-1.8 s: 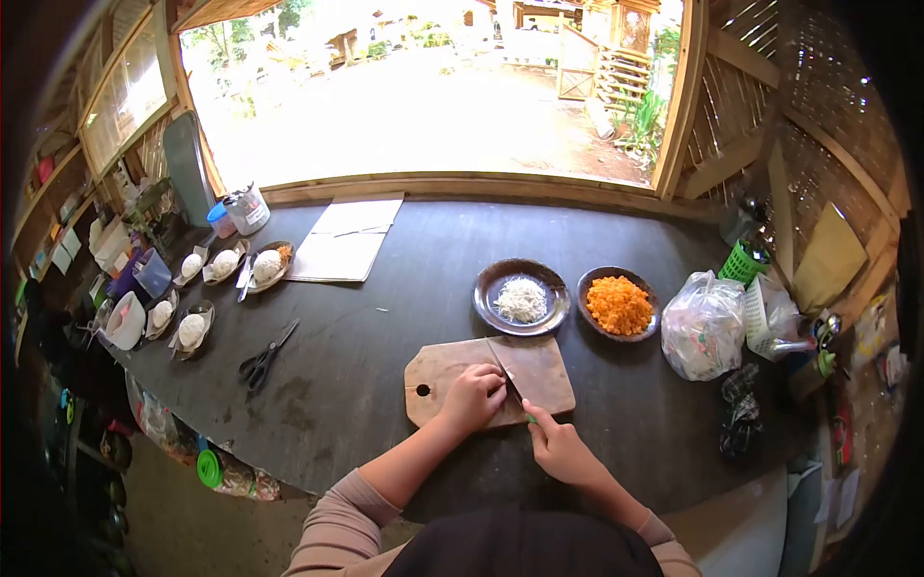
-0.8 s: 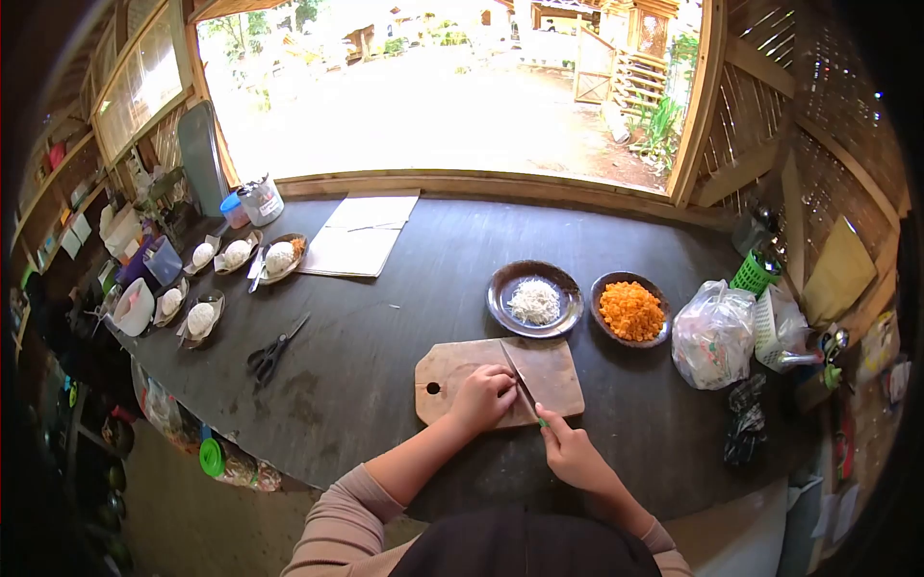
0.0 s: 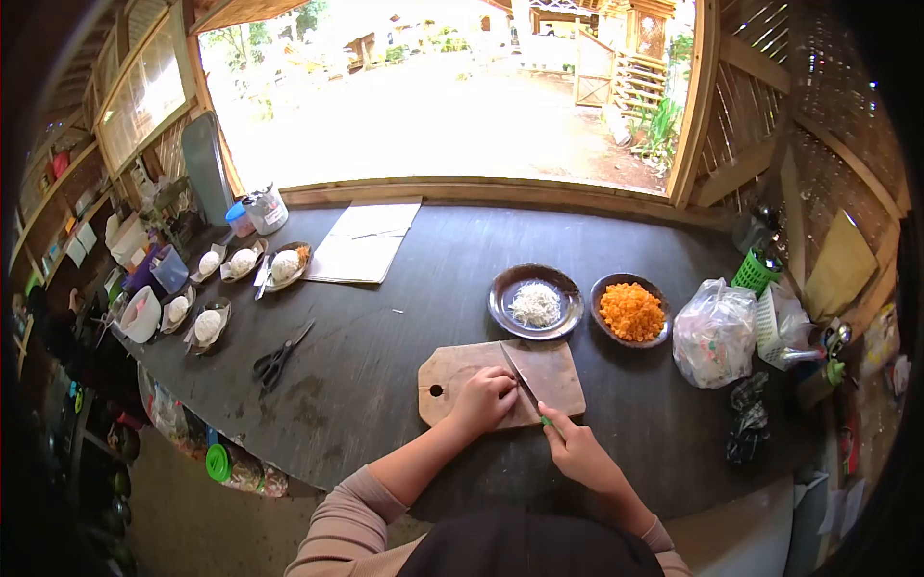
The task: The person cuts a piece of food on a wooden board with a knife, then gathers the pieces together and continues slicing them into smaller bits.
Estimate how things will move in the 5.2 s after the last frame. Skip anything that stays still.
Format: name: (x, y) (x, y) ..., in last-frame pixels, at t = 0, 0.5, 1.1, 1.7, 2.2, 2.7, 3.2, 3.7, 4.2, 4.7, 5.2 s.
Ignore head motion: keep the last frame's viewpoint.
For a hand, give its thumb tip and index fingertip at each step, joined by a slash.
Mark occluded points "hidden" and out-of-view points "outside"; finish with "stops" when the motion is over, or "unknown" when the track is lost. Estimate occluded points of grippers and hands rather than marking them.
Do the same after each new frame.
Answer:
right hand: (547, 425)/(542, 403) (545, 419)/(541, 398) (549, 424)/(543, 402) (542, 422)/(540, 398) (542, 425)/(538, 401) (534, 418)/(531, 399) (540, 421)/(536, 396) (541, 422)/(534, 398) (534, 412)/(528, 392) stops

